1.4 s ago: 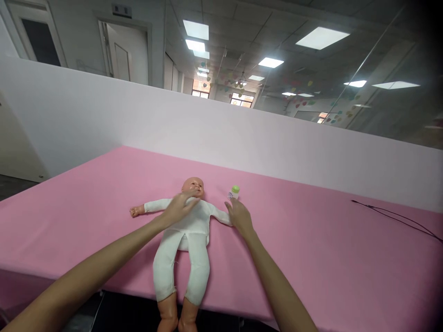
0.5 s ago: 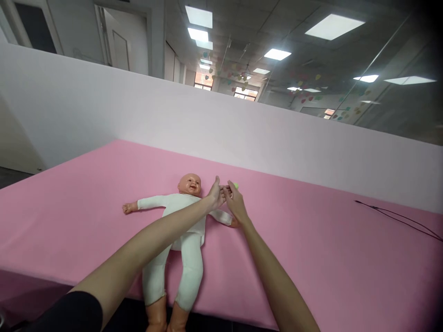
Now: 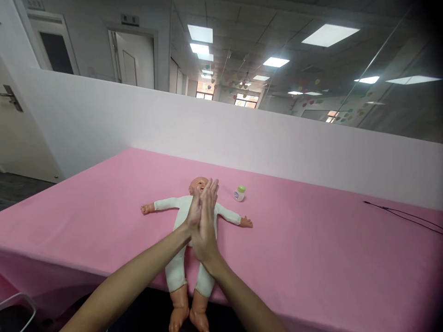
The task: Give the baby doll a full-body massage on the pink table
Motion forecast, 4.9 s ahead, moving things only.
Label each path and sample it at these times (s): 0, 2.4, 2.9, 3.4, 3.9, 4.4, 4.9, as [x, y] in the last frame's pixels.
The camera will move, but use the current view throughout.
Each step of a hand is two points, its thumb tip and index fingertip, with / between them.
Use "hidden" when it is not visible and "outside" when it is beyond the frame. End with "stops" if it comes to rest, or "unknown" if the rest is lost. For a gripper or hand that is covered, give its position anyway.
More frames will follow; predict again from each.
left hand: [196, 190]/[217, 184] [198, 178]/[197, 188] [200, 179]/[199, 186] [200, 177]/[198, 187] [201, 195]/[202, 180] [205, 195]/[202, 187] [198, 184]/[202, 181]

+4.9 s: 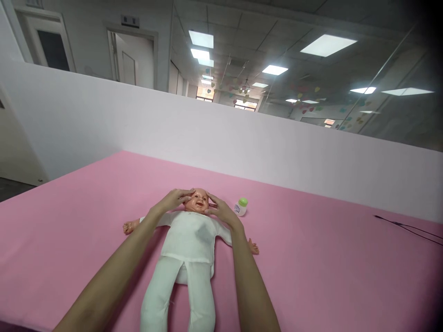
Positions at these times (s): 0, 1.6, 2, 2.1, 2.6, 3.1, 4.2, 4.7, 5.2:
left hand: [191, 197]/[196, 192] [178, 224]/[179, 222] unknown
right hand: [204, 210]/[204, 191] [215, 232]/[213, 225] [211, 234]/[209, 230] [226, 222]/[226, 220] [223, 230]/[223, 223] [227, 227]/[228, 224] [240, 220]/[240, 228] [204, 250]/[201, 241] [240, 221]/[240, 227]

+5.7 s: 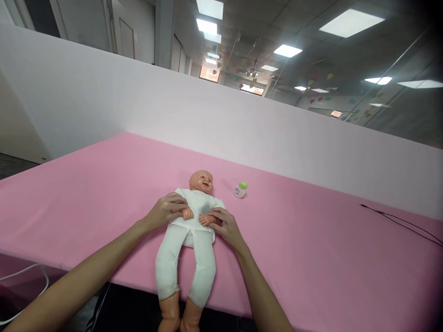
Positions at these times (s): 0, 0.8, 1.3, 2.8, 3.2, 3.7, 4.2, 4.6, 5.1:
left hand: [185, 210]/[189, 209] [173, 189]/[171, 187] [175, 192]/[175, 189] [173, 189]/[171, 187] [185, 209]/[188, 205] [152, 182]/[147, 182] [150, 183]/[144, 182] [226, 175]/[233, 183] [229, 174]/[238, 182]
right hand: [209, 221]/[209, 214] [229, 204]/[231, 200] [227, 205]/[229, 202] [228, 206]/[230, 201] [211, 220]/[212, 212] [245, 206]/[249, 208] [249, 209]/[250, 210] [247, 195]/[250, 187] [247, 193]/[243, 182]

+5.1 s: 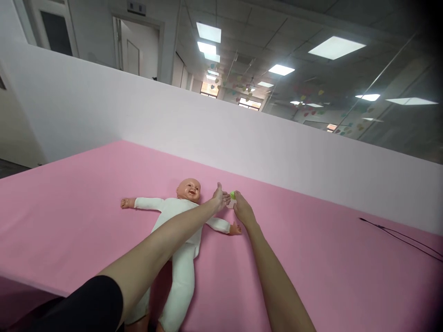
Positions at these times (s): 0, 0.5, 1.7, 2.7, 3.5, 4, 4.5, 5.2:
left hand: [219, 183]/[229, 191] [200, 179]/[225, 188] [159, 199]/[155, 188] [154, 201]/[155, 194] [159, 178]/[158, 178] unknown
right hand: [237, 203]/[233, 191] [209, 190]/[211, 177] [212, 215]/[223, 209] [220, 219]/[217, 222] [221, 201]/[219, 200] [208, 194]/[209, 197] [205, 252]/[205, 244] [211, 195]/[210, 200]

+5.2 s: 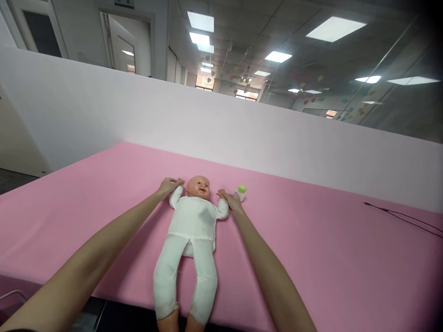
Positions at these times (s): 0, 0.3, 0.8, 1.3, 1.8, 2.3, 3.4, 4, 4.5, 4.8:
left hand: [184, 182]/[179, 187] [169, 227]/[176, 220] [183, 182]/[182, 187] [179, 193]/[177, 194] [175, 199]/[175, 199] [183, 184]/[178, 189] [184, 179]/[181, 187] [166, 217]/[170, 209] [146, 195]/[143, 201] [149, 192]/[142, 184]
right hand: [220, 192]/[220, 196] [224, 239]/[220, 231] [222, 194]/[219, 195] [221, 206]/[218, 202] [225, 209]/[223, 203] [221, 195]/[220, 196] [220, 193]/[218, 196] [228, 231]/[223, 223] [244, 214]/[246, 220] [247, 212]/[250, 214]

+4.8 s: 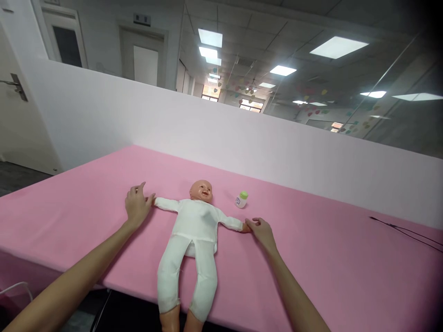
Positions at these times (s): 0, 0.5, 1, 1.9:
left hand: [155, 192]/[149, 185] [224, 183]/[235, 190] unknown
right hand: [247, 217]/[251, 219] [247, 203]/[244, 192] [232, 196]/[234, 186] [153, 242]/[176, 200]

